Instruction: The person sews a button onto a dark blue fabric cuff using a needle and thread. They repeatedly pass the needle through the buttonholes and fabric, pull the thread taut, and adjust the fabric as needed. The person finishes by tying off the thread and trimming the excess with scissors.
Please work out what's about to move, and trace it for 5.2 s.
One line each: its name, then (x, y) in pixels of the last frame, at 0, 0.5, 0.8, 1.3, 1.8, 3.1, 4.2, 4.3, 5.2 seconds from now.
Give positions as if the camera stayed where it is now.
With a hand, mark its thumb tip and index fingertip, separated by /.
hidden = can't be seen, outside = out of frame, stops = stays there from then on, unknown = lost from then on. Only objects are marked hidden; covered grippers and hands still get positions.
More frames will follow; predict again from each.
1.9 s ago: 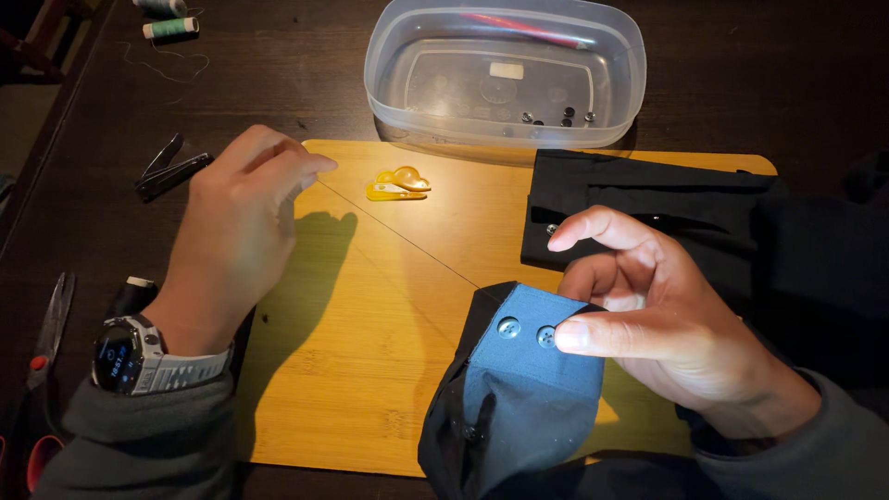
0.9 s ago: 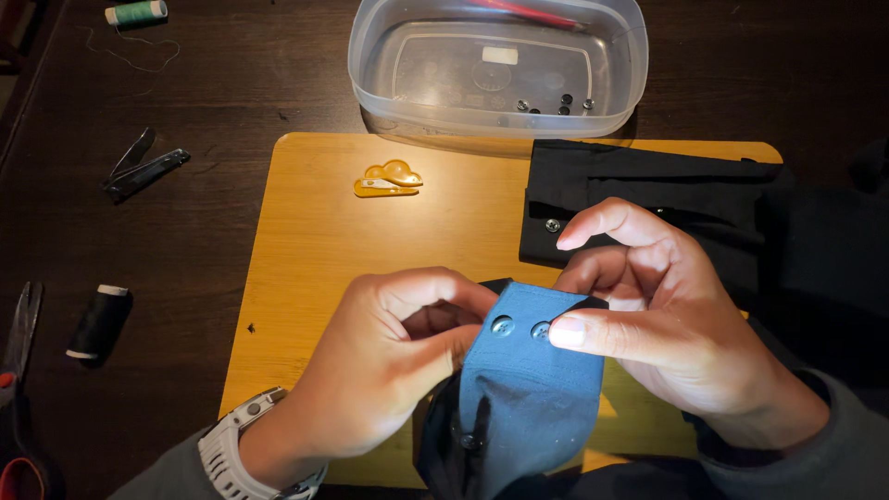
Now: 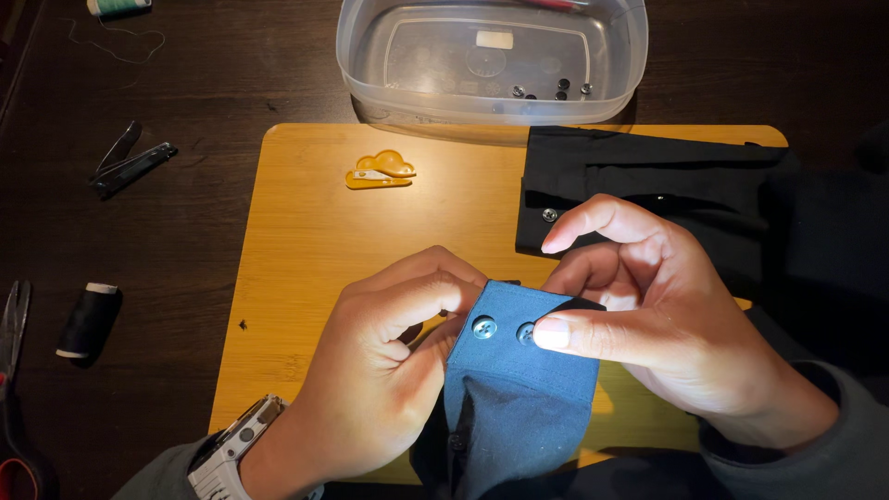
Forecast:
dark blue shirt cuff with buttons: (520, 356) (518, 351) (514, 347) (512, 365) (524, 398) (506, 384) (498, 363) stops
left hand: (473, 330)/(492, 319) (467, 326)/(481, 318) (467, 323)/(498, 310) (460, 336)/(487, 327) (484, 394)/(499, 380) (471, 370)/(503, 367) (500, 332)/(522, 320) (506, 337)/(529, 319) (489, 319)/(478, 290)
right hand: (549, 330)/(543, 259) (547, 328)/(548, 255) (552, 330)/(552, 322) (557, 348)/(553, 340) (592, 433)/(599, 384) (560, 418)/(559, 375) (504, 370)/(521, 325) (506, 362)/(520, 325) (509, 359)/(521, 328)

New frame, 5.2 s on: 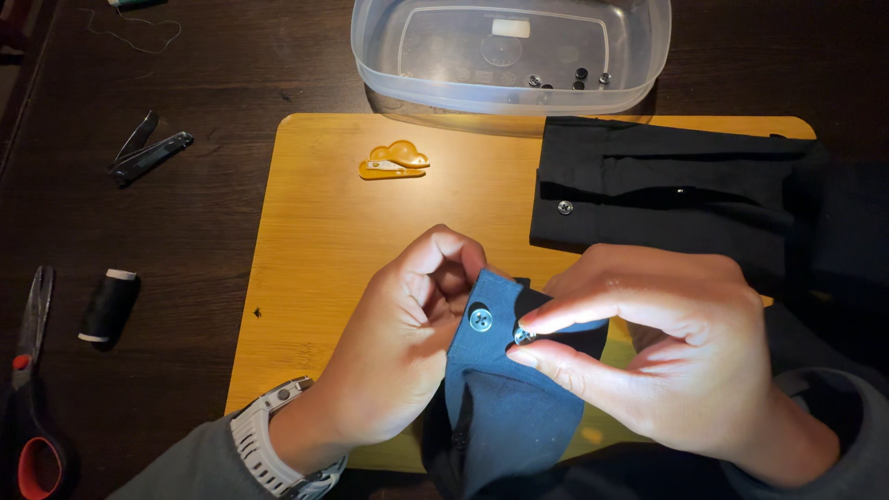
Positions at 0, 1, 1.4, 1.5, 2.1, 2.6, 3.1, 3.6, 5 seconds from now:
dark blue shirt cuff with buttons: (507, 358) (532, 338) (539, 348) (540, 350) (536, 304) (541, 295) stops
sewing needle with black thread: hidden hidden hidden hidden (562, 413) (546, 366) (535, 334) (527, 310) (533, 331)
left hand: (501, 312)/(490, 282) (509, 346)/(508, 302) (524, 350)/(531, 318) (533, 360)/(538, 327) (568, 404)/(532, 403) (547, 475)/(578, 430) (541, 453)/(546, 449) (528, 334)/(520, 318) (532, 389)/(571, 355)
right hand: (521, 353)/(534, 322) (527, 328)/(536, 298) (532, 324)/(540, 297) (532, 326)/(541, 298) (532, 298)/(546, 276) (549, 284)/(558, 259) (545, 282)/(558, 255) (532, 303)/(553, 276) (576, 285)/(568, 254)

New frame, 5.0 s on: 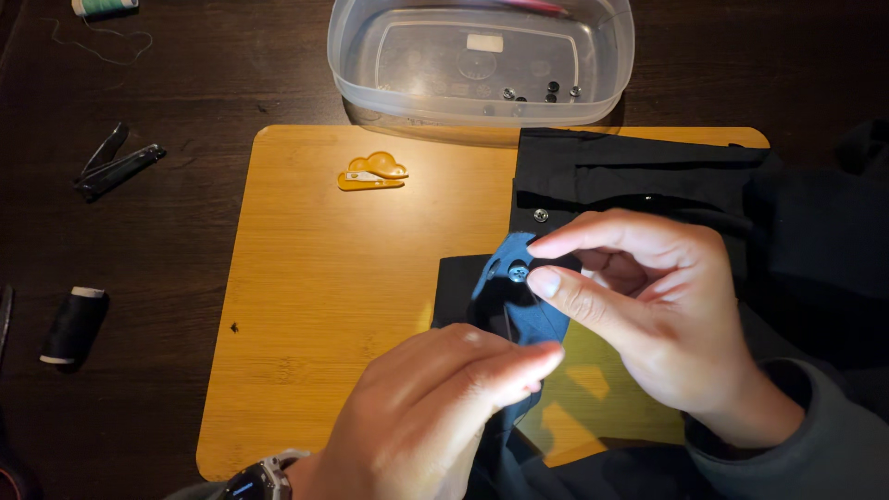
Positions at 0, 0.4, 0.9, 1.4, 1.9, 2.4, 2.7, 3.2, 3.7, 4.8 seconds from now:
dark blue shirt cuff with buttons: (517, 299) (516, 301) (511, 305) (504, 308) (507, 306) (507, 340) (500, 355) (511, 359) (504, 364) (514, 349)
sewing needle with black thread: (508, 328) (509, 308) (505, 313) (504, 317) hidden hidden hidden hidden hidden hidden
left hand: (509, 385)/(545, 349) (492, 379)/(522, 367) (491, 370)/(526, 363) (495, 376)/(521, 366) (497, 350)/(514, 325) (481, 287)/(501, 263) (494, 305)/(501, 311) (479, 287)/(485, 302) (493, 320)/(492, 318) (492, 304)/(509, 294)
right hand: (548, 285)/(541, 256) (549, 289)/(529, 256) (548, 294)/(524, 270) (539, 308)/(520, 286) (544, 309)/(528, 280) (551, 305)/(544, 271) (542, 317)/(534, 284) (549, 309)/(548, 281) (542, 315)/(537, 285) (550, 302)/(539, 260)

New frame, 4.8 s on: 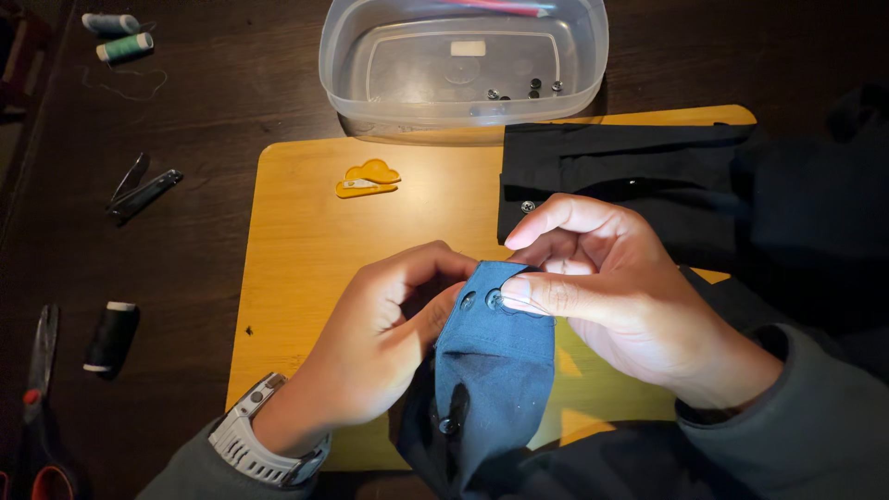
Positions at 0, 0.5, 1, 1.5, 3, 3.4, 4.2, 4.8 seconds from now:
dark blue shirt cuff with buttons: (495, 333) (492, 340) (490, 345) (481, 355) (486, 361) (493, 345) (467, 303) (469, 290)
sewing needle with black thread: hidden (392, 232) (404, 248) hidden (425, 242) (392, 239) (316, 232) (332, 225)
left hand: (472, 293)/(490, 284) (404, 230)/(403, 231) (417, 237)/(434, 202) (458, 308)/(467, 311) (423, 247)/(422, 245) (494, 352)/(470, 331) (326, 216)/(305, 218) (340, 249)/(336, 214)
right hand: (525, 288)/(514, 249) (521, 296)/(516, 259) (519, 307)/(516, 272) (512, 323)/(507, 275) (524, 317)/(508, 282) (500, 310)/(489, 275) (514, 293)/(507, 247) (524, 283)/(512, 268)

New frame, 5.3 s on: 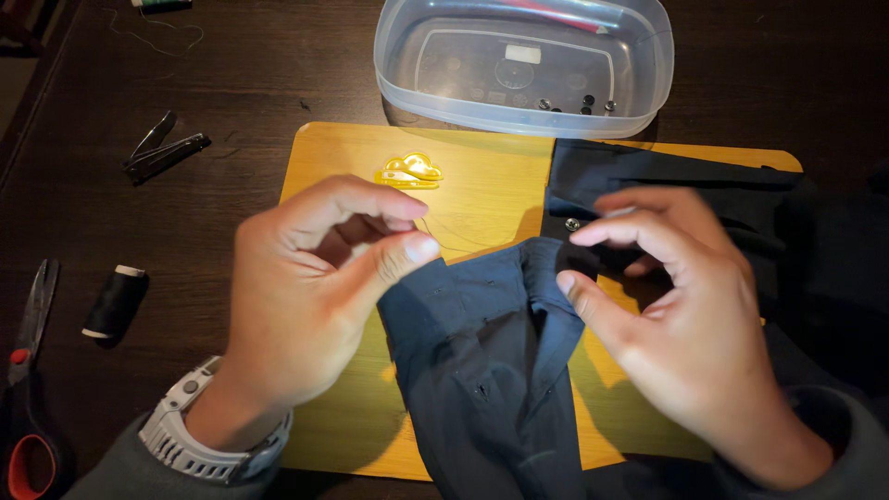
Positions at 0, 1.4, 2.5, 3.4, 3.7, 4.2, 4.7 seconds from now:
dark blue shirt cuff with buttons: (503, 299) (506, 304) (506, 304) (511, 309) (517, 314) (524, 313) (527, 294)
sewing needle with black thread: (420, 228) (525, 324) (408, 187) (462, 252) (469, 271) (475, 288) (489, 307)
left hand: (426, 244)/(421, 219) (523, 351)/(531, 319) (420, 213)/(427, 183) (477, 318)/(473, 276) (492, 328)/(477, 302) (496, 330)/(480, 317) (491, 353)/(497, 329)
right hand: (569, 279)/(582, 238) (523, 331)/(514, 330) (557, 385)/(559, 387) (555, 313)/(556, 284) (569, 321)/(556, 289) (545, 354)/(541, 305) (559, 339)/(564, 299)

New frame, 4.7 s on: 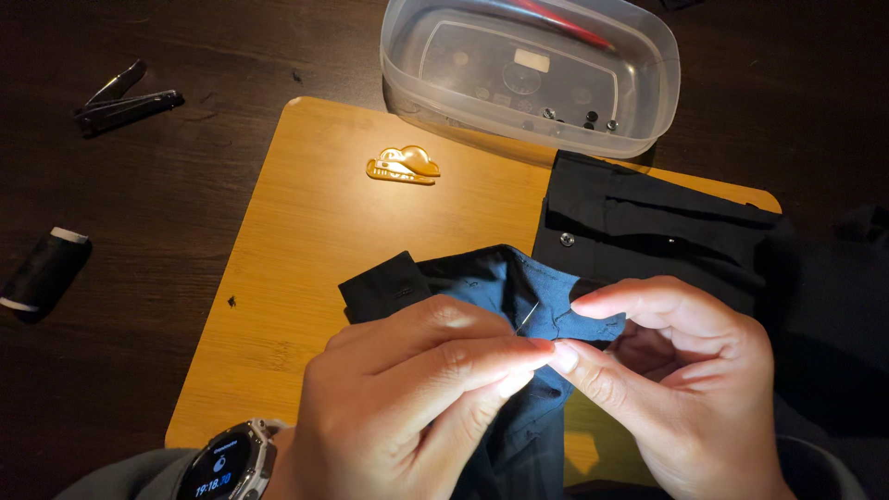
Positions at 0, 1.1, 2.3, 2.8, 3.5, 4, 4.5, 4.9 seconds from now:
dark blue shirt cuff with buttons: (539, 306) (543, 304) (540, 325) (542, 332) (550, 352) (539, 352) (520, 329) (536, 313)
sewing needle with black thread: (528, 318) (545, 336) (546, 342) (551, 338) (571, 343) (535, 355) (348, 148) (313, 115)
left hand: (525, 367)/(539, 343) (526, 375)/(528, 369) (526, 369)/(519, 362) (534, 368)/(524, 354) (541, 374)/(517, 333) (531, 361)/(519, 346) (336, 138)/(354, 141) (313, 107)/(321, 107)
right hand: (567, 355)/(576, 314) (571, 348)/(587, 303) (590, 348)/(575, 318) (576, 353)/(565, 327) (566, 373)/(570, 343) (541, 382)/(583, 309) (560, 345)/(587, 276) (596, 314)/(609, 247)

